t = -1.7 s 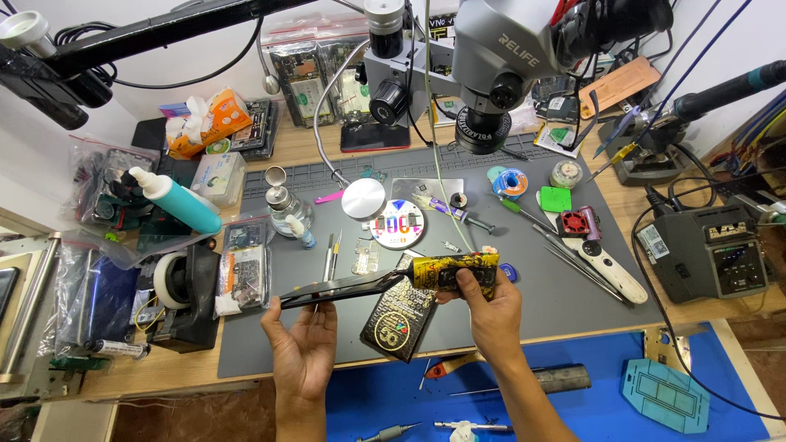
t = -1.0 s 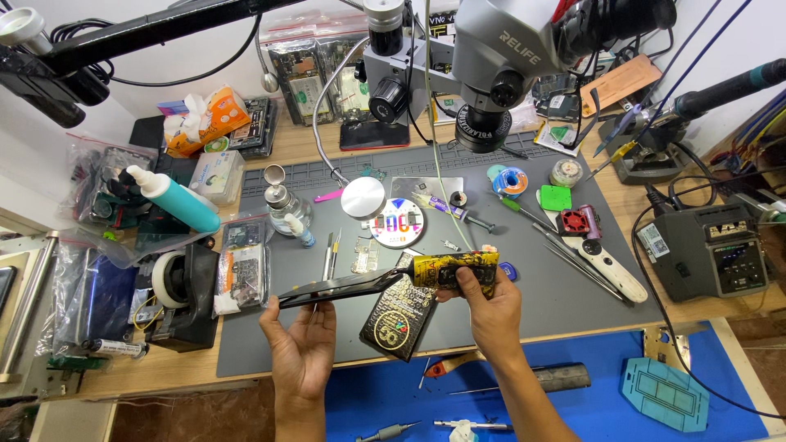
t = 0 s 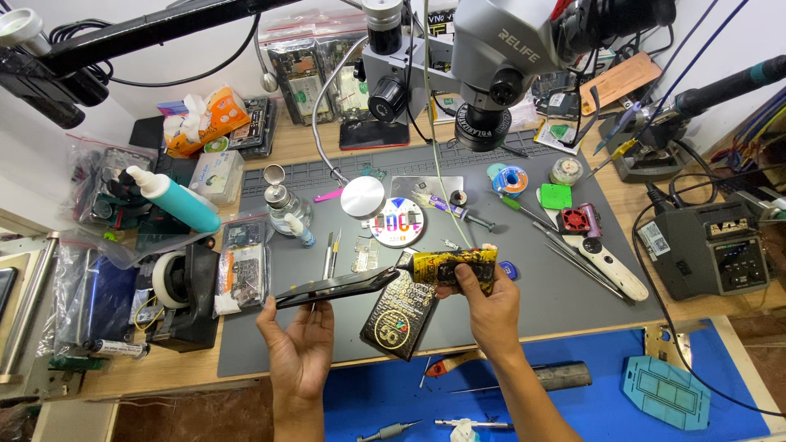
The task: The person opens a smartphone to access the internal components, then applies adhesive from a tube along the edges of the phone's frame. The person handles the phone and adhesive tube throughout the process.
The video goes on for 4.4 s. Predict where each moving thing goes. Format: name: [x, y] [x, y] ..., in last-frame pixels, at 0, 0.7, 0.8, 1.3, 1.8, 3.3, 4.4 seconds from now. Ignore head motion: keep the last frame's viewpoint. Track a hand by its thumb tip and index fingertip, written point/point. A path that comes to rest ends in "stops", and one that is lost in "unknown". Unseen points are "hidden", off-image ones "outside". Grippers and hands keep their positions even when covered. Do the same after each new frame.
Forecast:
black smartphone: [335, 290] [334, 289] [334, 289] [338, 292] [349, 291] [345, 292] [339, 321]
yellow and black adhesive tube: [453, 269] [453, 269] [453, 269] [455, 264] [474, 277] [457, 281] [424, 282]
left hand: [270, 299]/[304, 287] [267, 300]/[302, 287] [268, 301]/[303, 288] [272, 301]/[305, 288] [283, 298]/[317, 289] [282, 301]/[315, 291] [264, 321]/[294, 290]
right hand: [460, 267]/[458, 263] [459, 266]/[457, 263] [459, 266]/[457, 262] [461, 261]/[459, 258] [483, 278]/[478, 271] [465, 281]/[462, 276] [449, 272]/[436, 260]

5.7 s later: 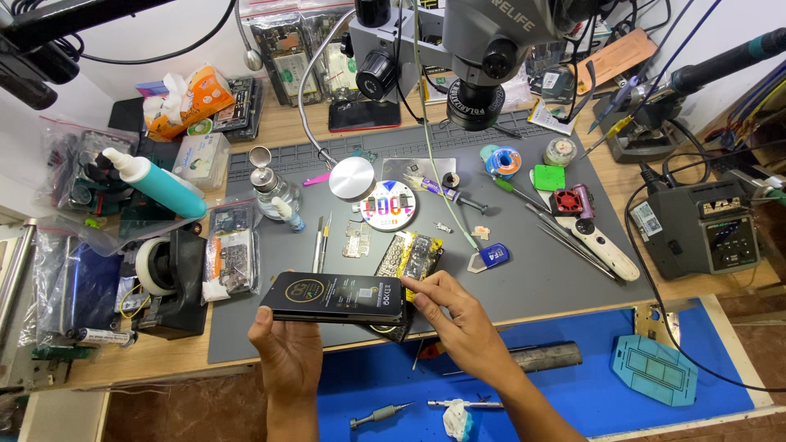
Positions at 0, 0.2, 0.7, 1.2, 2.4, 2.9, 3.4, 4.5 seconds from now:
black smartphone: [333, 298] [333, 297] [332, 297] [332, 293] [332, 289] [326, 297] [330, 316] [335, 313]
left hand: [263, 308]/[287, 275] [263, 309]/[286, 275] [263, 308]/[283, 276] [263, 305]/[280, 280] [267, 306]/[283, 280] [257, 314]/[275, 276] [253, 308]/[297, 277] [264, 303]/[305, 277]
right hand: [420, 297]/[400, 277] [419, 300]/[399, 279] [420, 303]/[399, 283] [419, 306]/[397, 287] [417, 308]/[396, 285] [445, 296]/[423, 280] [429, 319]/[408, 298] [424, 320]/[409, 292]

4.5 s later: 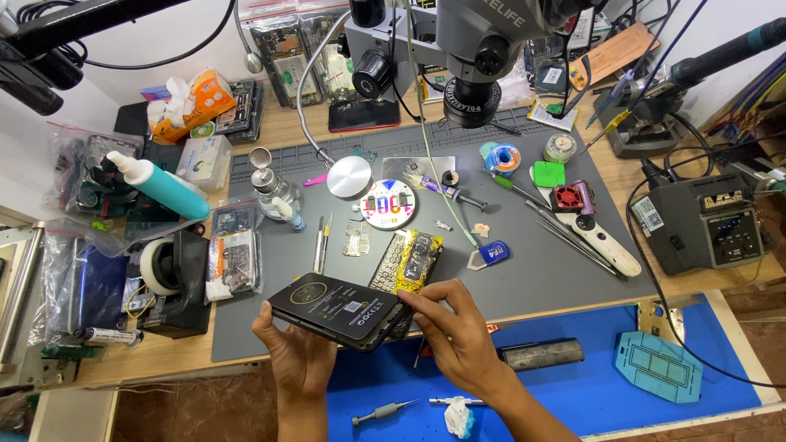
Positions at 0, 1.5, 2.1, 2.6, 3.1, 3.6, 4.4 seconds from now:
black smartphone: [335, 311] [300, 321] [290, 329] [296, 333] [296, 342] [296, 344] [303, 342]
yellow and black adhesive tube: [419, 260] [419, 260] [432, 276] [485, 338] [450, 360] [429, 379] [430, 359]
left hand: [264, 302]/[306, 276] [225, 327]/[252, 291] [212, 342]/[234, 300] [217, 344]/[238, 299] [218, 354]/[242, 306] [216, 355]/[245, 307] [224, 352]/[251, 307]
right hand: [421, 317]/[406, 289] [431, 288]/[442, 247] [426, 303]/[422, 225] [487, 323]/[487, 269] [453, 362]/[458, 293] [457, 388]/[421, 318] [426, 332]/[421, 257]

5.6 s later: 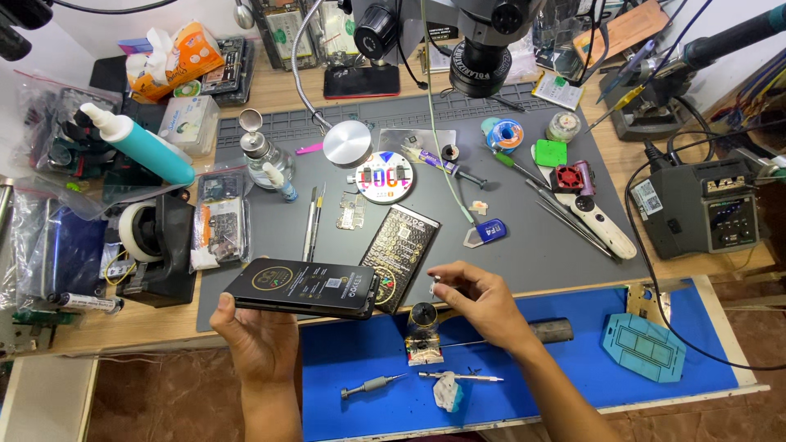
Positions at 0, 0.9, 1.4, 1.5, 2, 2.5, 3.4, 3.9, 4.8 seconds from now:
black smartphone: [300, 289] [302, 289] [300, 289] [302, 288] [342, 255] [349, 258] stops
small white tube cap: [435, 282] [425, 294] [422, 307] stops
left hand: [224, 294]/[261, 263] [228, 295]/[260, 264] [224, 294]/[258, 263] [227, 293]/[259, 263] [326, 268]/[294, 224] [344, 270]/[309, 224] [355, 263]/[323, 216] stops
right hand: [435, 289]/[428, 277] [428, 298]/[424, 287] [419, 326]/[414, 283] [426, 313]/[423, 274] [439, 253]/[422, 238] [428, 241]/[421, 239] [432, 245]/[428, 247] [431, 248]/[427, 253] [428, 259]/[440, 268]

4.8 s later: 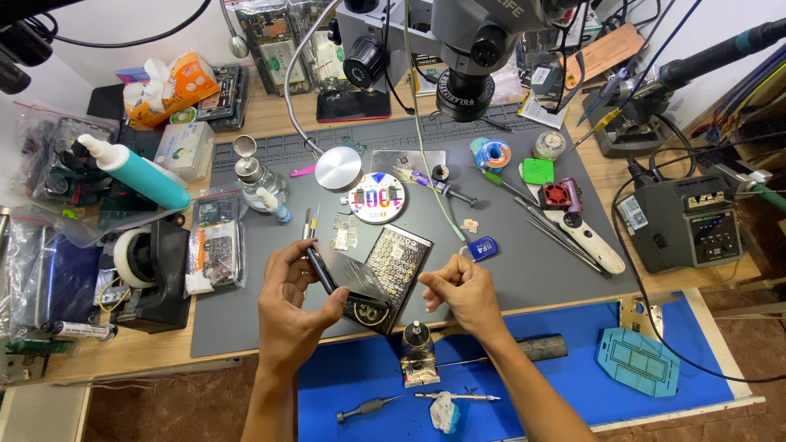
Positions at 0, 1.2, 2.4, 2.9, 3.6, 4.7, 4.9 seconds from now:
black smartphone: [344, 275] [346, 275] [356, 281] [356, 278] [362, 271] [357, 265] [351, 265]
left hand: [344, 288]/[314, 242] [350, 292]/[322, 243] [369, 300]/[346, 244] [375, 298]/[351, 240] [390, 304]/[365, 249] [385, 296]/[353, 241] [379, 295]/[342, 242]
right hand: [421, 278]/[433, 286] [471, 311]/[476, 310] [368, 323]/[353, 212] [368, 312]/[355, 203] [376, 306]/[364, 199] [419, 327]/[419, 309] [411, 335]/[422, 333]

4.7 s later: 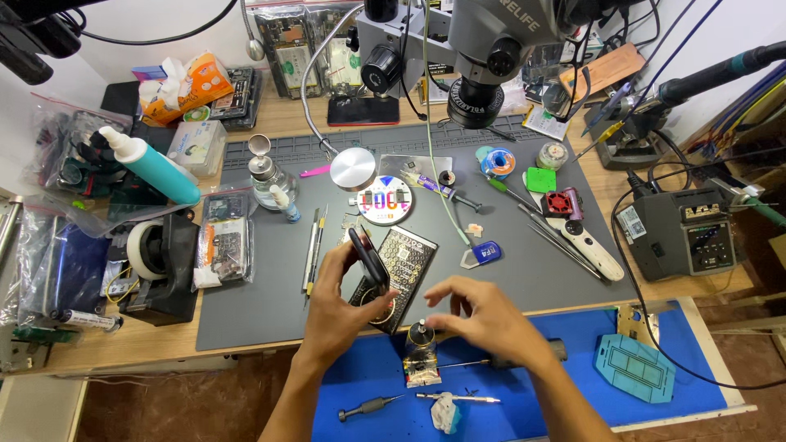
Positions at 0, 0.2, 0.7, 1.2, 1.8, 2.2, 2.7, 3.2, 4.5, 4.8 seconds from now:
black smartphone: [368, 260] [363, 261] [366, 271] [360, 279] [366, 277] [354, 272] [325, 272] [326, 275] [335, 284] [335, 285]
yellow and black adhesive tube: [421, 355] [421, 357] [424, 355] [479, 292] [514, 256] [562, 251] [508, 262] [502, 261] [449, 279] [450, 280]
small white tube cap: [422, 324] [421, 323] [434, 316] [438, 268] [429, 289] stops
left hand: [395, 291]/[365, 238] [389, 290]/[355, 238] [383, 299]/[347, 246] [374, 306]/[337, 251] [374, 304]/[344, 251] [360, 294]/[337, 246] [333, 287]/[321, 243] [323, 283]/[325, 246] [327, 288]/[344, 254] [325, 292]/[345, 255]
right hand: [425, 324]/[426, 307] [416, 333]/[427, 331] [437, 322]/[427, 316] [439, 280]/[444, 265] [484, 260]/[535, 213] [551, 254]/[571, 231] [521, 309]/[522, 228] [501, 271]/[508, 251] [447, 292]/[449, 268] [445, 293]/[450, 268]

